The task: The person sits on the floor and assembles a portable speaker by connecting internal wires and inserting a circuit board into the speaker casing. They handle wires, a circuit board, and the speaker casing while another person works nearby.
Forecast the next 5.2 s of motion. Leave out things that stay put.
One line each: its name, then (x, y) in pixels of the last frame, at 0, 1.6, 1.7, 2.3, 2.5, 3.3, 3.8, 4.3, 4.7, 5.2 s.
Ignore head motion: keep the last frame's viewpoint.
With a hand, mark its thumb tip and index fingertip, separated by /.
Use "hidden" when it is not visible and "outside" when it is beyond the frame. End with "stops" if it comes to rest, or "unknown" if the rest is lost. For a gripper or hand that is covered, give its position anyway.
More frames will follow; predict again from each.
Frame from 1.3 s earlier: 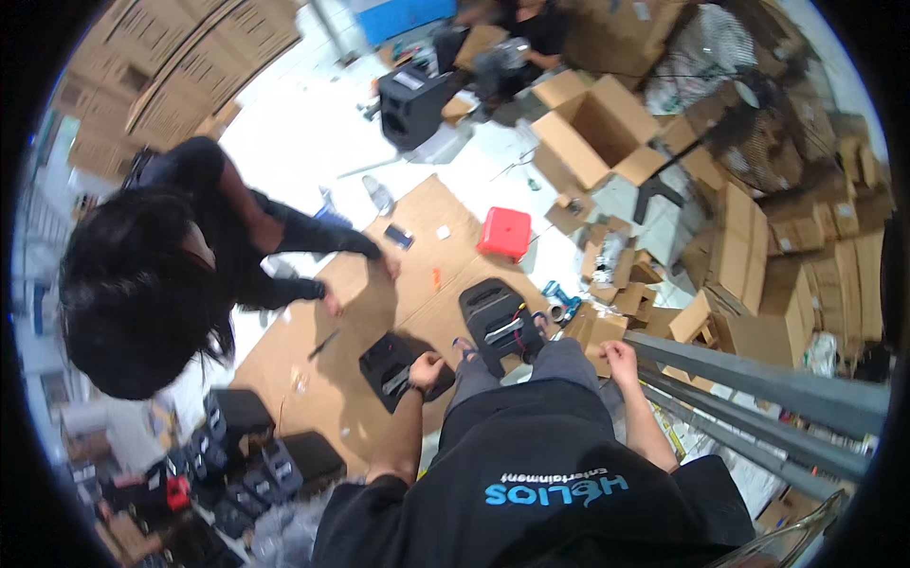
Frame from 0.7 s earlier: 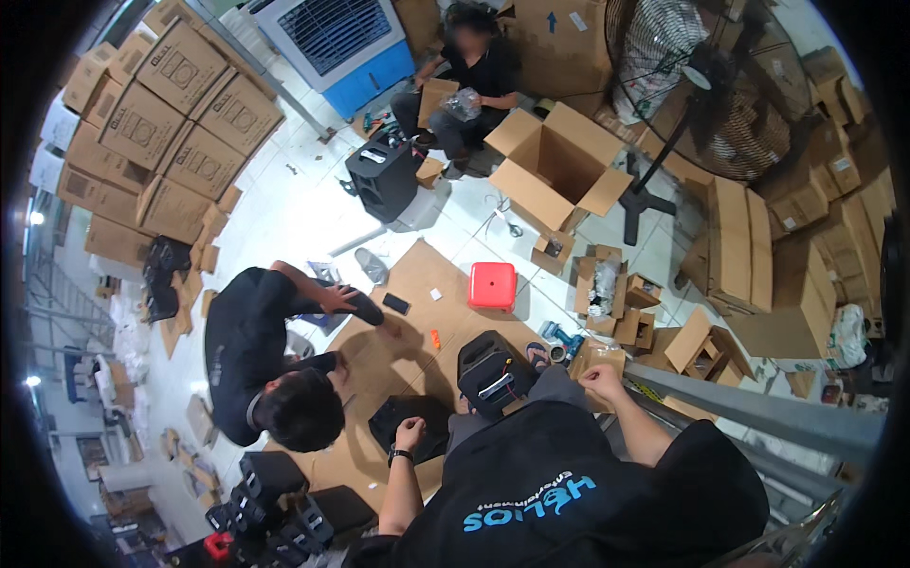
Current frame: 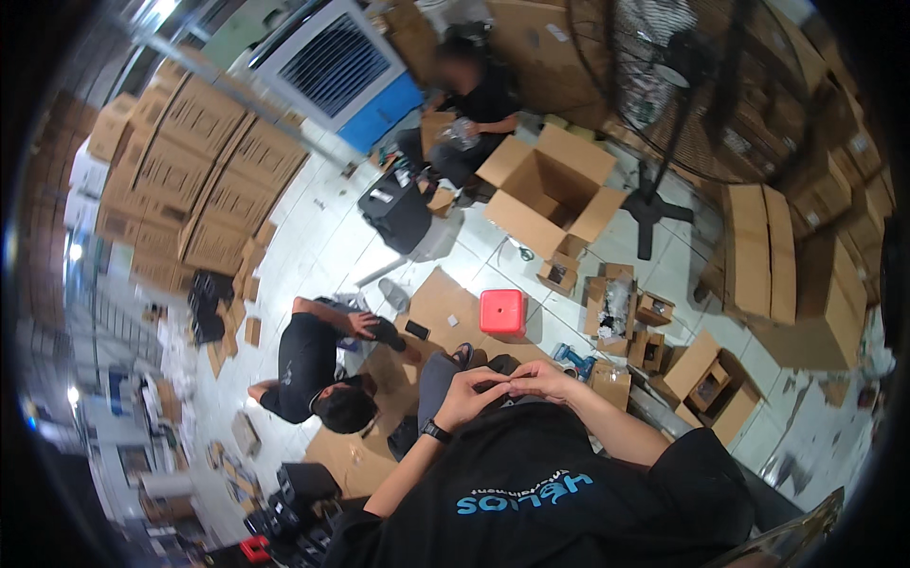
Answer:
left hand: (508, 387)/(511, 380) (378, 254)/(378, 252) (381, 253)/(381, 251) (383, 261)/(381, 260) (367, 277)/(366, 279) (405, 401)/(411, 400) (378, 367)/(387, 361) (343, 279)/(340, 282) (343, 283)/(341, 287) (354, 328)/(354, 333)
right hand: (513, 382)/(505, 381) (393, 253)/(393, 257) (396, 253)/(395, 257) (399, 255)/(406, 261) (387, 269)/(395, 275) (360, 284)/(364, 288) (351, 305)/(360, 305) (344, 277)/(346, 279) (354, 281)/(356, 282) (358, 325)/(364, 324)

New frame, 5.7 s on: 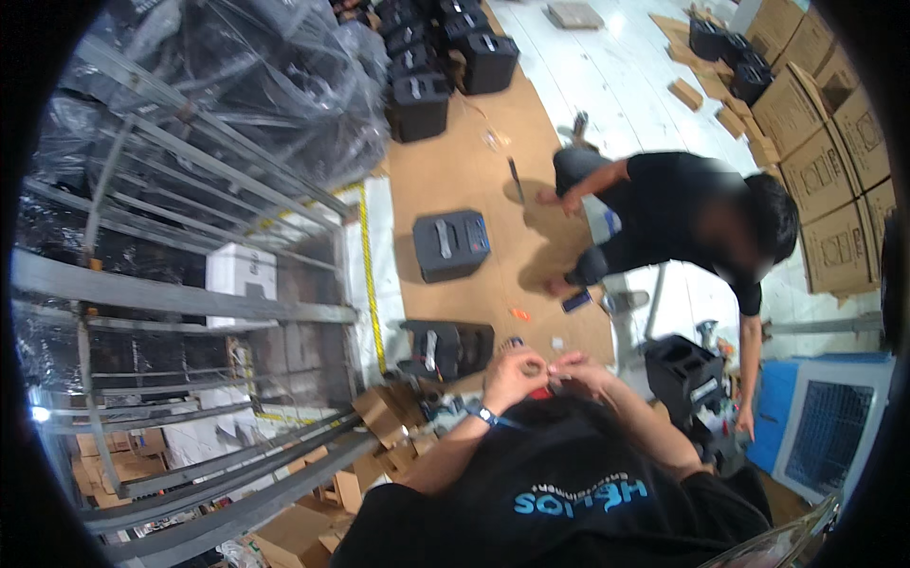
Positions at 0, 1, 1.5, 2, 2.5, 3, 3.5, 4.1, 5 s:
left hand: (545, 370)/(540, 366) (611, 380)/(613, 376) (580, 344)/(588, 334) (554, 345)/(558, 345) (566, 363)/(551, 362) (563, 332)/(556, 333) (568, 349)/(571, 355) (586, 423)/(591, 408) (566, 402)/(568, 396)
right hand: (550, 368)/(551, 374) (626, 372)/(620, 369) (619, 345)/(606, 340) (578, 355)/(571, 341) (580, 392)/(572, 377) (601, 414)/(595, 401) (600, 406)/(592, 400) (599, 413)/(590, 410) (565, 395)/(553, 395)

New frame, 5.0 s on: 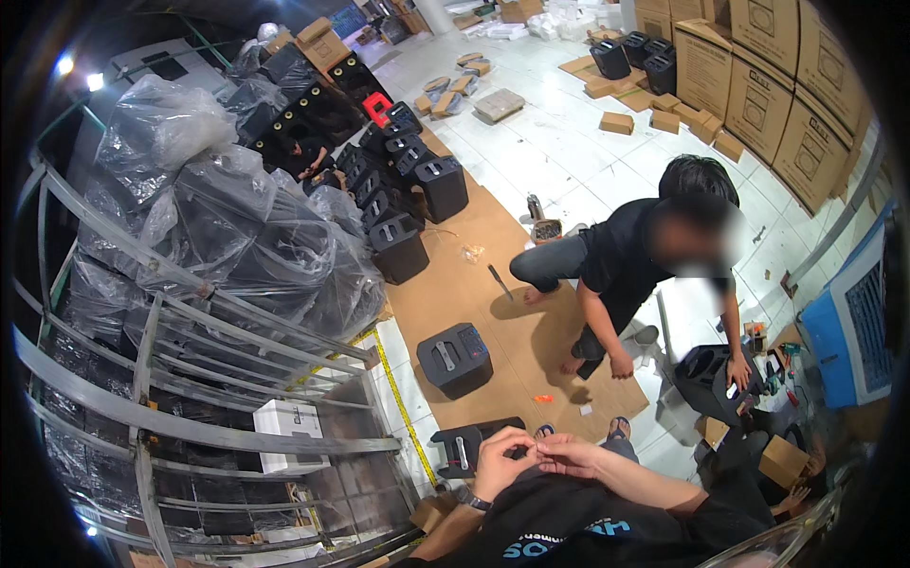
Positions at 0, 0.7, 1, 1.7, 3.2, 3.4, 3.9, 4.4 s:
left hand: (534, 449)/(532, 443) (511, 464)/(504, 469) (538, 486)/(529, 500) (508, 500)/(508, 504) (445, 450)/(429, 454) (438, 449)/(423, 452) (428, 447)/(418, 452) (447, 446)/(434, 448)
right hand: (541, 445)/(532, 449) (591, 430)/(589, 434) (624, 429)/(625, 433) (609, 436)/(620, 446) (592, 390)/(590, 387) (588, 381)/(585, 376) (617, 385)/(616, 379) (599, 396)/(597, 388)

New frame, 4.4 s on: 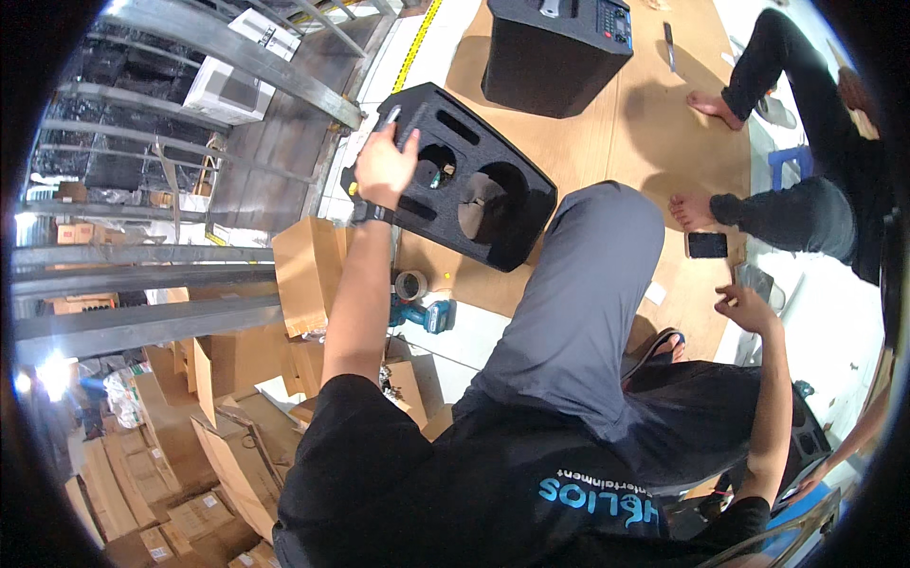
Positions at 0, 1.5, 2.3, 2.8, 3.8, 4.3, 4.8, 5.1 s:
black speaker casing with silver handle: (455, 177) (445, 180) (471, 186) (453, 184) (481, 153) (508, 152) (484, 157) (467, 166)
left hand: (420, 133)/(391, 125) (384, 189)/(384, 202) (414, 204)/(408, 204) (391, 261)/(398, 262) (413, 246)/(427, 244) (473, 196)/(492, 145) (458, 211)/(478, 172) (459, 232)/(460, 190)
right hand: (723, 305)/(723, 288) (474, 210)/(496, 178) (475, 169)/(481, 127) (474, 204)/(498, 136) (488, 194)/(531, 118) (489, 189)/(525, 119) (714, 400)/(767, 369) unknown

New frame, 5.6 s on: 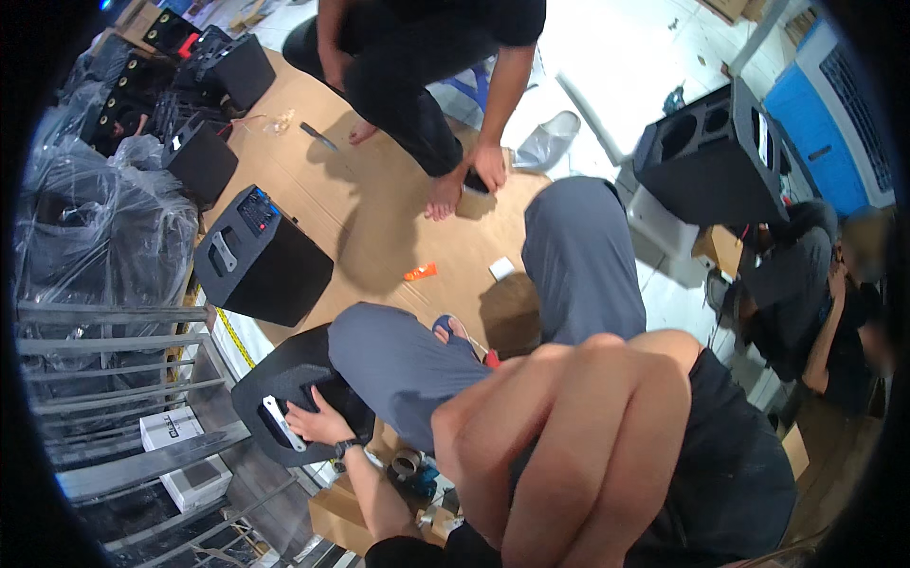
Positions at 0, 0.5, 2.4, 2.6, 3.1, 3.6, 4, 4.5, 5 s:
black speaker casing with silver handle: (299, 398) (283, 368) hidden hidden (289, 378) stops
black wire with white connectors: hidden (752, 307) (689, 305) (683, 310) (622, 229) (615, 261) (601, 313) (562, 310) (544, 309)
left hand: (313, 387)/(288, 402) (293, 347)/(267, 351) (297, 296)/(305, 318) (298, 294)/(307, 317) (420, 256)/(415, 242) (597, 243)/(616, 233) (275, 215)/(310, 204) (272, 225)/(298, 211) (269, 228)/(288, 216)
right hand: outside (628, 220)/(615, 219) (675, 318)/(686, 313) (661, 324)/(670, 319) (634, 253)/(633, 247) (665, 239)/(656, 225) (627, 374)/(630, 372) (609, 369)/(607, 369) (667, 365)/(668, 362)

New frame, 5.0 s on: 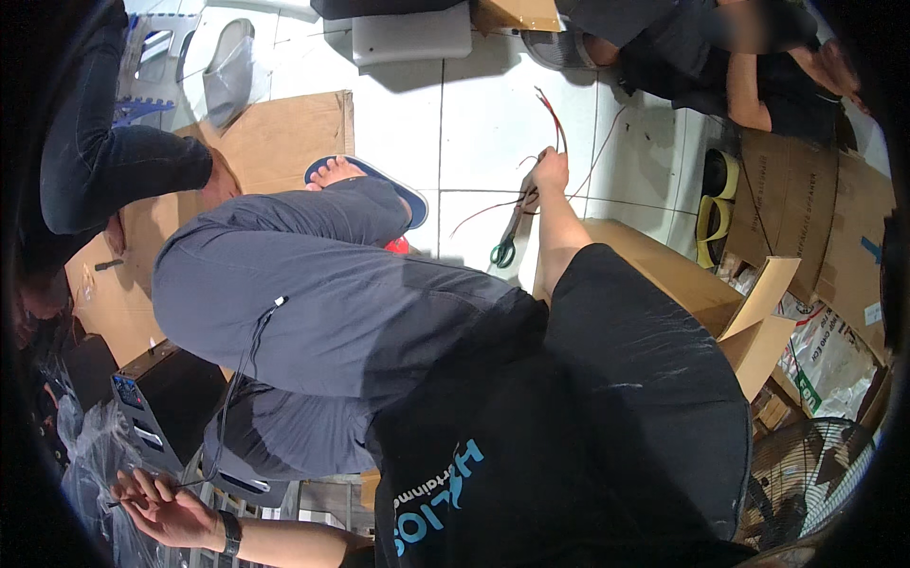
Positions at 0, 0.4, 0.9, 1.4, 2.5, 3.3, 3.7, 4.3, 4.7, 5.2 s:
black wire with white connectors: (237, 383) (262, 384) (231, 436) hidden (236, 319) (230, 351) (252, 427) (296, 519) (276, 491) (245, 496)
red wire with connector: (500, 206) (514, 186) (163, 328) (207, 425) (286, 388) (275, 410) (278, 528) outside (277, 562) (282, 510)
red and black wire with white connector: (556, 128) (556, 128) (556, 128) (556, 128) (556, 128) (539, 98) (436, 241) (252, 561) outside outside
left hand: (124, 498)/(118, 480) (125, 495)/(114, 467) (142, 452)/(135, 417) (162, 439)/(150, 404) (114, 421)/(109, 411) (126, 483)/(130, 484) (216, 434)/(232, 446) (252, 525)/(236, 499) (243, 490)/(242, 477) (224, 494)/(231, 482)
right hand: (543, 163)/(543, 158) (514, 154)/(516, 151) (191, 217)/(187, 202) (159, 437)/(153, 425) (505, 173)/(521, 166) (506, 103)/(510, 100) (549, 39)/(551, 47) (308, 442)/(300, 443) (234, 491)/(225, 479) (149, 457)/(151, 451)

